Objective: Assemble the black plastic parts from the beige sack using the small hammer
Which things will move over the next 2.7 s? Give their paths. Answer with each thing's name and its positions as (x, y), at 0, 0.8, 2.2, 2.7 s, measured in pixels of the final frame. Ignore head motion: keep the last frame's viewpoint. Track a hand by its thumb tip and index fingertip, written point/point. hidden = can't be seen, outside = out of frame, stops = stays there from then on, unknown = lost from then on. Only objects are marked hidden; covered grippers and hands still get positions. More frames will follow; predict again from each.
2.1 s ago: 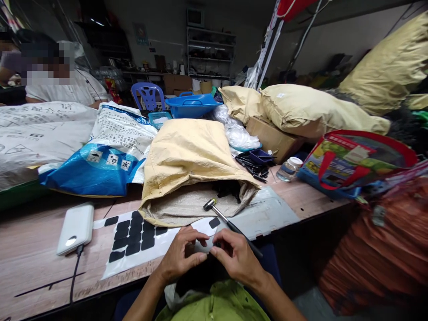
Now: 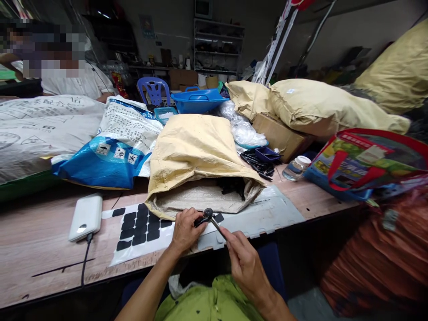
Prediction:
small hammer: (219, 229) (224, 206) stops
left hand: (205, 223)/(205, 218) (202, 215)/(204, 221) (208, 270)/(207, 266) (223, 257)/(223, 262)
right hand: (231, 245)/(220, 226) (234, 217)/(226, 206) stops

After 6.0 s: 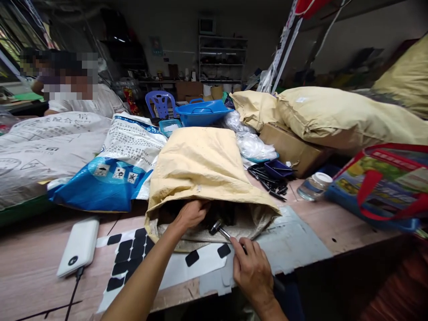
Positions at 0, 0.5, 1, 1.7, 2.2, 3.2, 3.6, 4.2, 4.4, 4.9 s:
small hammer: (226, 235) (229, 239) (245, 260) (235, 272) (227, 273) (236, 246) (252, 269) stops
black plastic part: hidden hidden (211, 234) (209, 252) (208, 251) (213, 249) (216, 255) (216, 260) (215, 277) hidden
left hand: (208, 206)/(213, 203) (214, 219)/(211, 214) (208, 235)/(212, 231) (211, 256)/(212, 250) (211, 256)/(213, 249) (208, 247)/(212, 250) (209, 249)/(210, 256) (209, 251)/(210, 259) (211, 278)/(215, 279) outside
right hand: (240, 252)/(231, 237) (246, 256)/(234, 242) (254, 272)/(246, 258) (247, 288)/(237, 267) (240, 294)/(228, 270) (249, 268)/(238, 250) (216, 260)/(213, 247) (213, 262)/(212, 255) (226, 259)/(218, 250) (224, 257)/(215, 256)

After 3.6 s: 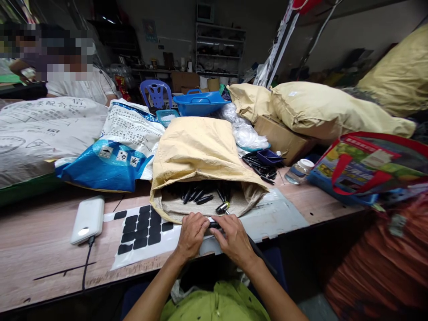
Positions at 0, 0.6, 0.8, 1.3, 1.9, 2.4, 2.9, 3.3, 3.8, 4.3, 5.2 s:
small hammer: (229, 217) (229, 217) (229, 217) (229, 217) (234, 221) (241, 218) (229, 228) (221, 226) (229, 218) stops
black plastic part: (214, 225) (214, 228) (213, 239) hidden hidden hidden hidden hidden hidden hidden hidden
black plastic part: (205, 199) (205, 199) (205, 199) (205, 199) (206, 199) (210, 222) (210, 220) (206, 222) (208, 223) (206, 225) hidden
left hand: (208, 220)/(209, 227) (208, 221)/(209, 228) (211, 239)/(213, 241) (210, 281)/(215, 280) (203, 202)/(202, 200) (208, 225)/(209, 220) (208, 224)/(210, 219) (208, 224)/(209, 220) (205, 226)/(207, 222) (202, 228)/(205, 223) (206, 221)/(203, 215)
right hand: (215, 228)/(212, 218) (212, 228)/(211, 224) (223, 224)/(216, 218) (222, 224)/(214, 224) (237, 225)/(235, 220) (242, 221)/(240, 220) (232, 235)/(225, 219) (228, 237)/(219, 221) (236, 223)/(228, 216) stops

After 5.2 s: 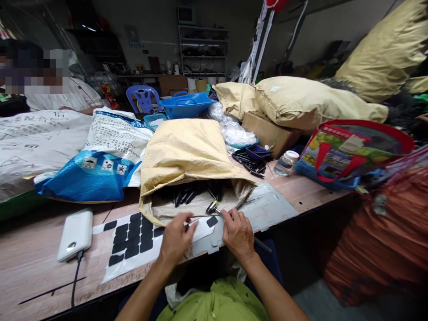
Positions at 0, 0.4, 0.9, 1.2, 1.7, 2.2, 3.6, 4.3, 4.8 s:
small hammer: (221, 214) (221, 214) (231, 213) (223, 224) (214, 228) (219, 219) (222, 217) stops
black plastic part: (179, 199) (178, 199) (204, 222) (202, 223) (200, 224) (200, 218) hidden hidden hidden
black plastic part: hidden hidden hidden hidden hidden hidden (185, 197) (184, 196) (196, 213)
left hand: (196, 222)/(194, 216) (178, 202)/(175, 201) (203, 225)/(203, 222) (203, 226)/(203, 217) (201, 227)/(200, 212) (199, 223)/(197, 211) (206, 278)/(209, 274) (184, 197)/(183, 198) (189, 216)/(190, 216)
right hand: (227, 221)/(222, 212) (227, 221)/(222, 212) (234, 215)/(228, 206) (229, 228)/(221, 217) (222, 233)/(212, 222) (227, 224)/(218, 214) (231, 225)/(223, 215) stops

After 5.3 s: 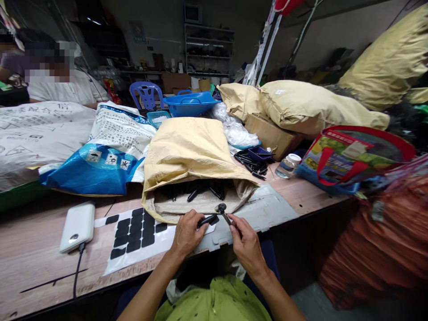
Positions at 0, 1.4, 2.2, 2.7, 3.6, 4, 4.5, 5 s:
small hammer: (230, 222) (228, 214) (228, 214) (227, 213) (227, 214) (227, 213) (229, 211) (227, 220)
black plastic part: (193, 195) (193, 195) (193, 195) (193, 195) (193, 195) (191, 195) (203, 211) (208, 219)
left hand: (206, 223)/(206, 220) (200, 217)/(202, 218) (200, 215)/(201, 221) (204, 229)/(203, 223) (208, 285)/(210, 272) (193, 197)/(190, 195) (200, 215)/(200, 212) (207, 224)/(206, 221)

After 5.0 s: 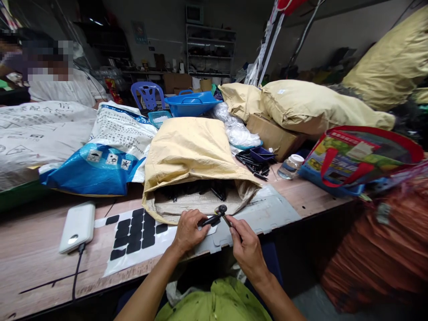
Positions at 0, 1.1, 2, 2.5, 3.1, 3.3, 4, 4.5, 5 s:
small hammer: (229, 222) (224, 221) (232, 211) (232, 211) (232, 211) (232, 211) (233, 212) (237, 212) (222, 222)
left hand: (208, 225)/(207, 222) (207, 224)/(207, 221) (202, 213)/(202, 226) (211, 276)/(207, 282) (186, 200)/(184, 198) (181, 192)/(174, 193) (204, 222)/(204, 220) (209, 221)/(208, 219) (208, 221)/(208, 218)
right hand: (235, 228)/(226, 216) (230, 226)/(221, 215) (239, 219)/(232, 209) (239, 220)/(232, 208) (239, 220)/(232, 209) (238, 220)/(232, 209) (239, 220)/(232, 209) (241, 217)/(235, 206) (230, 226)/(220, 214)

